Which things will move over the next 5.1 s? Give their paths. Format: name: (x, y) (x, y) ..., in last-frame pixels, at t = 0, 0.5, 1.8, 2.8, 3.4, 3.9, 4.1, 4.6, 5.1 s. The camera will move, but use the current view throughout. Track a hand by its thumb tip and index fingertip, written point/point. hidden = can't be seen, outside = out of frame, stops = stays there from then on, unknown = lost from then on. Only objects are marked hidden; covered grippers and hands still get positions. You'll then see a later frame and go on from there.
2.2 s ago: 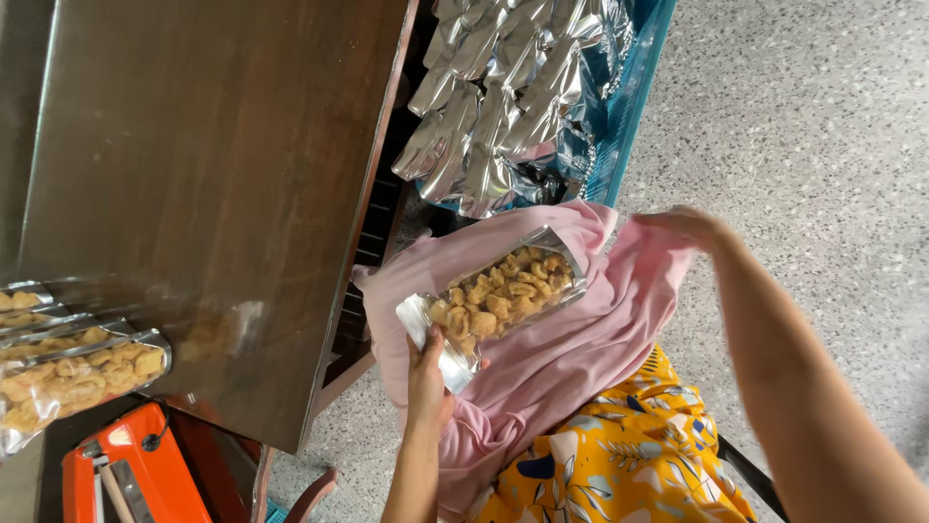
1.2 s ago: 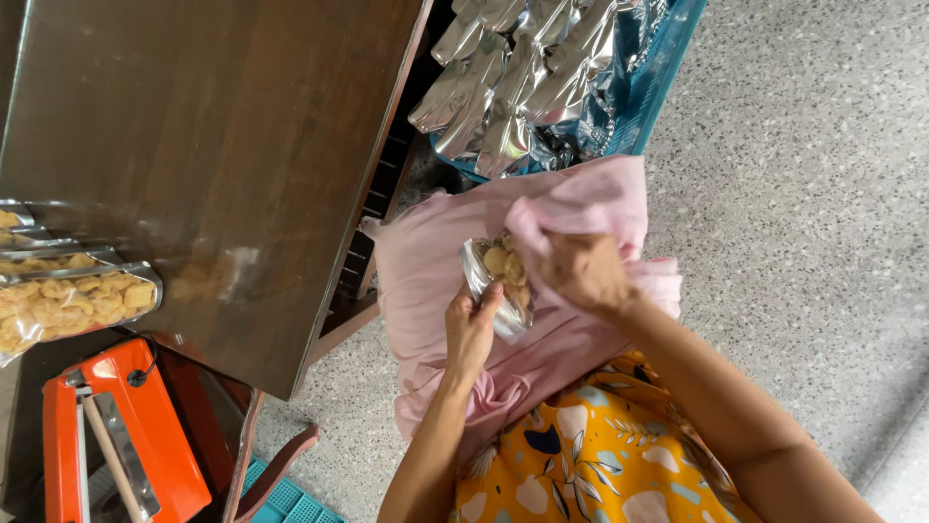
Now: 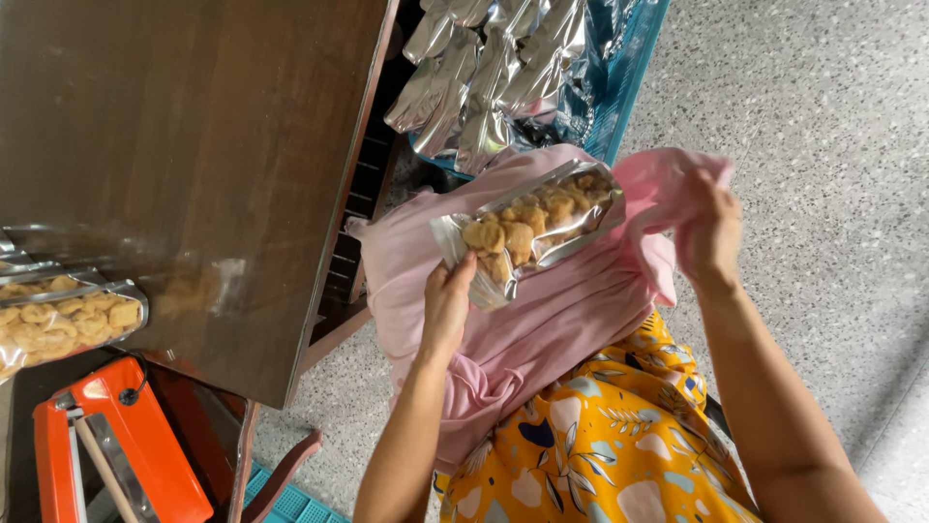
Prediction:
clear-front foil snack pouch: (531, 228) (520, 236) (551, 209) (507, 260) (548, 206) (504, 269) (513, 269) (526, 266) (533, 241)
pink cloth: (540, 302) (524, 316) (526, 311) (530, 320) (535, 295) (530, 278) (521, 330) (518, 342) (528, 324)
left hand: (467, 255)/(479, 264) (487, 255)/(491, 261) (509, 251)/(516, 281) (487, 279)/(492, 272) (489, 283)/(494, 279) (504, 307)/(512, 298) (490, 297)/(498, 286) (488, 267)/(491, 256) (470, 263)/(473, 257)
right hand: (678, 180)/(666, 190) (550, 268)/(556, 262) (613, 277)/(605, 259) (576, 267)/(590, 236) (743, 167)/(689, 153) (566, 313)/(579, 306) (544, 233)/(521, 216) (556, 218)/(545, 204) (612, 174)/(598, 180)

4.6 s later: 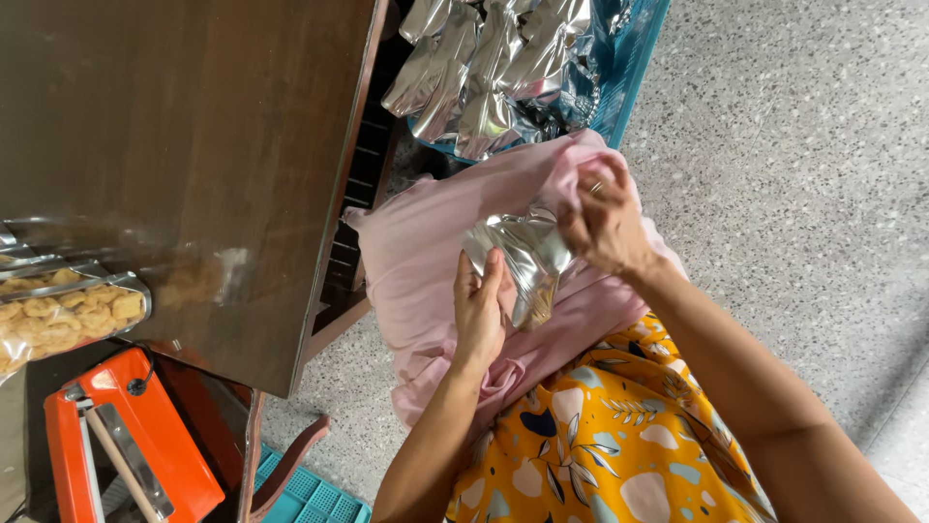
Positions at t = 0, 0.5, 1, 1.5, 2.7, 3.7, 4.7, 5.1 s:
clear-front foil snack pouch: (528, 254) (535, 229) (493, 227) (512, 238) (510, 264) (508, 237) (534, 251) (528, 264)
pink cloth: (520, 331) (530, 313) (529, 267) (531, 305) (538, 321) (526, 294) (522, 329) (520, 333)
left hand: (489, 255)/(493, 245) (470, 252)/(473, 245) (470, 233)/(470, 229) (465, 235)/(472, 229) (463, 262)/(472, 249) (559, 192)/(548, 192) (546, 185)/(543, 174) (539, 201)/(543, 187)
right hand: (559, 204)/(548, 191) (617, 159)/(602, 165) (536, 291)/(549, 281) (634, 292)/(601, 280) (535, 235)/(533, 217) (589, 255)/(585, 243) (619, 253)/(623, 245) (553, 190)/(557, 185)

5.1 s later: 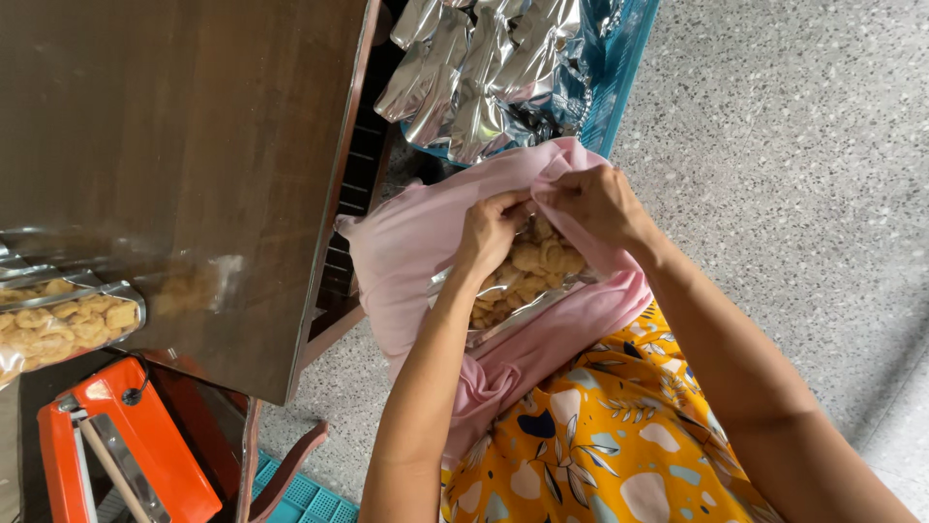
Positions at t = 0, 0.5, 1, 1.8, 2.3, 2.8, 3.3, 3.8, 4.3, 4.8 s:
clear-front foil snack pouch: (523, 269) (521, 272) (518, 270) (525, 267) (513, 277) (525, 278) (524, 276) (522, 275) (504, 303) (142, 376)
pink cloth: (515, 337) (514, 339) (517, 334) (534, 325) (533, 329) (524, 330) (522, 329) (520, 329) (518, 337) (488, 285)
left hand: (533, 206)/(536, 191) (531, 213)/(536, 203) (530, 206)/(533, 197) (576, 211)/(530, 183) (569, 221)/(537, 177) (545, 214)/(545, 198) (547, 206)/(546, 204) (549, 203)/(550, 204) (530, 264)/(530, 263) (64, 401)/(70, 386)
right hand: (547, 195)/(551, 189) (578, 239)/(582, 230) (568, 226)/(567, 220) (692, 217)/(673, 196) (580, 261)/(593, 236) (561, 225)/(569, 208) (560, 217)/(557, 209) (604, 279)/(612, 276) (614, 256)/(609, 242) (640, 185)/(642, 186)

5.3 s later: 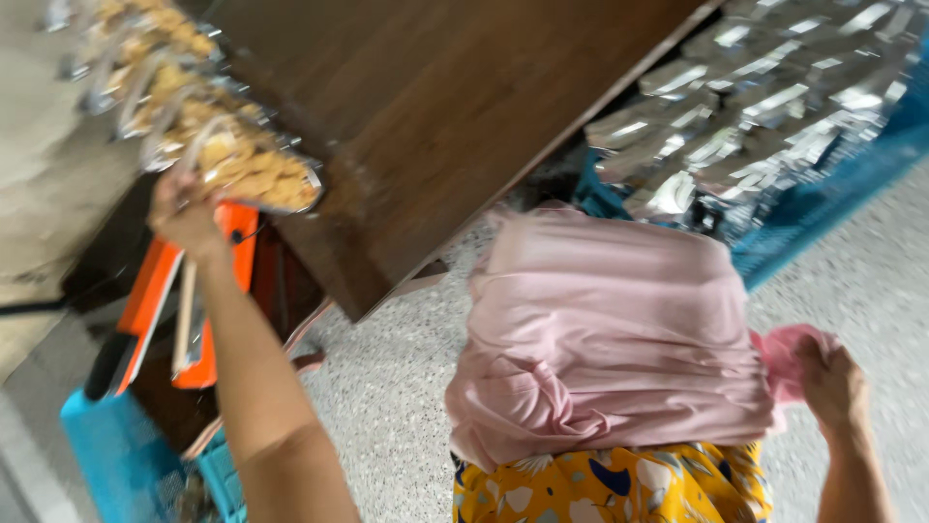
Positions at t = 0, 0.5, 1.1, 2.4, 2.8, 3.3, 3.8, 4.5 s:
clear-front foil snack pouch: (250, 169) (318, 169) stops
clear-front foil snack pouch: (769, 145) (769, 145) (796, 169) (643, 300) (655, 294) (715, 307) (709, 292) (729, 309)
pink cloth: (610, 334) (634, 347) (636, 326) (584, 370) (633, 367) (675, 366) (629, 336) (645, 359)
left hand: (182, 166)/(181, 160) (447, 237)/(452, 244) (583, 238)/(578, 223) (560, 305)/(545, 280) (568, 294)/(556, 267) (623, 297)/(618, 293) (624, 310)/(632, 304) (637, 304)/(640, 300)
right hand: (804, 340)/(805, 353) (781, 272)/(804, 266) (760, 197)/(767, 173) (714, 272)/(738, 281) outside outside/(913, 394) (652, 404)/(645, 380) (880, 380)/(821, 356)

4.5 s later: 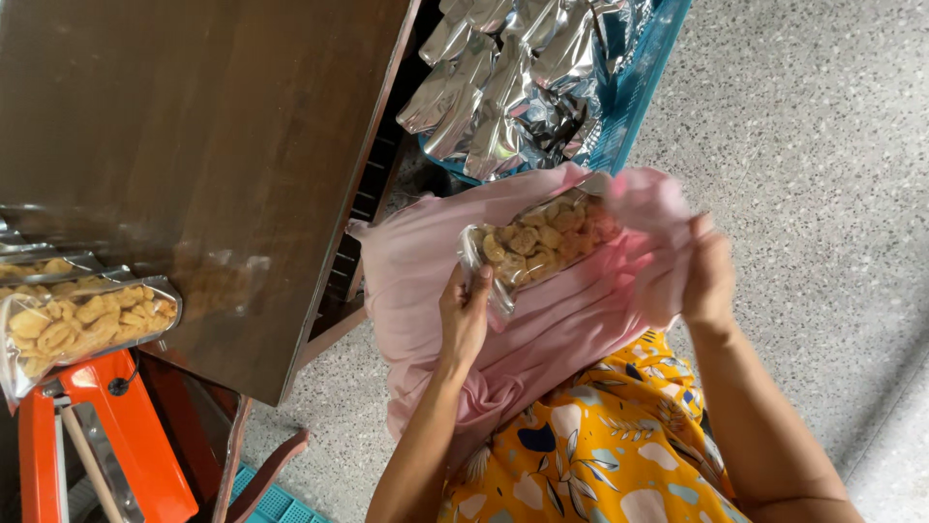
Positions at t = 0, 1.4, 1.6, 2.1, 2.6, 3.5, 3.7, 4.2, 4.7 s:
clear-front foil snack pouch: (540, 243) (547, 238) (544, 238) (528, 253) (539, 250) (527, 250) (531, 244) (527, 257) (546, 261)
pink cloth: (530, 308) (530, 317) (537, 314) (521, 332) (586, 300) (519, 330) (517, 327) (512, 298) (501, 252)
left hand: (487, 269)/(493, 262) (486, 266)/(495, 258) (491, 261)/(500, 258) (491, 277)/(499, 274) (495, 288)/(501, 287) (500, 282)/(491, 276) (493, 276)/(489, 269) (505, 320)/(504, 316) (502, 309)/(507, 306)
right hand: (692, 231)/(649, 233) (688, 177)/(655, 180) (699, 247)/(663, 222) (594, 206)/(578, 179) (846, 266)/(814, 251) (561, 308)/(575, 299) (565, 312)/(566, 291) (565, 334)/(560, 315) (595, 192)/(583, 177)

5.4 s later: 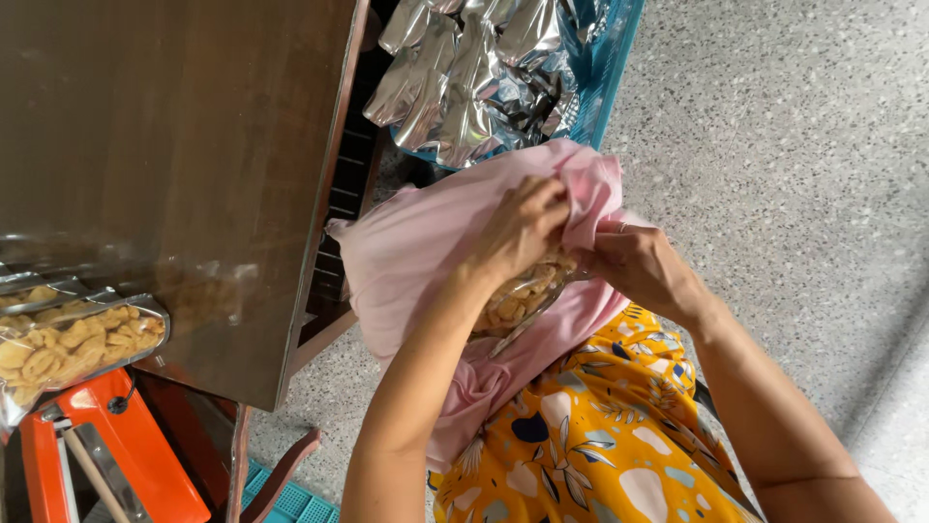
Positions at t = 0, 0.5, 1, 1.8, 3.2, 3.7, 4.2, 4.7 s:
pink cloth: (457, 254) (495, 344) (501, 350) (501, 344) stops
left hand: (557, 224)/(570, 207) (536, 216)/(534, 210) (523, 209)/(526, 201) (518, 207)/(522, 198) (555, 223)/(524, 197) (533, 215)/(529, 209) (541, 211)/(536, 210) (534, 201)/(535, 202)
right hand: (586, 262)/(585, 261) (566, 259)/(581, 261) (541, 215)/(548, 218) (546, 219)/(558, 226) (561, 256)/(563, 225) (553, 225)/(556, 207) (554, 221)/(548, 211) (590, 266)/(594, 259)

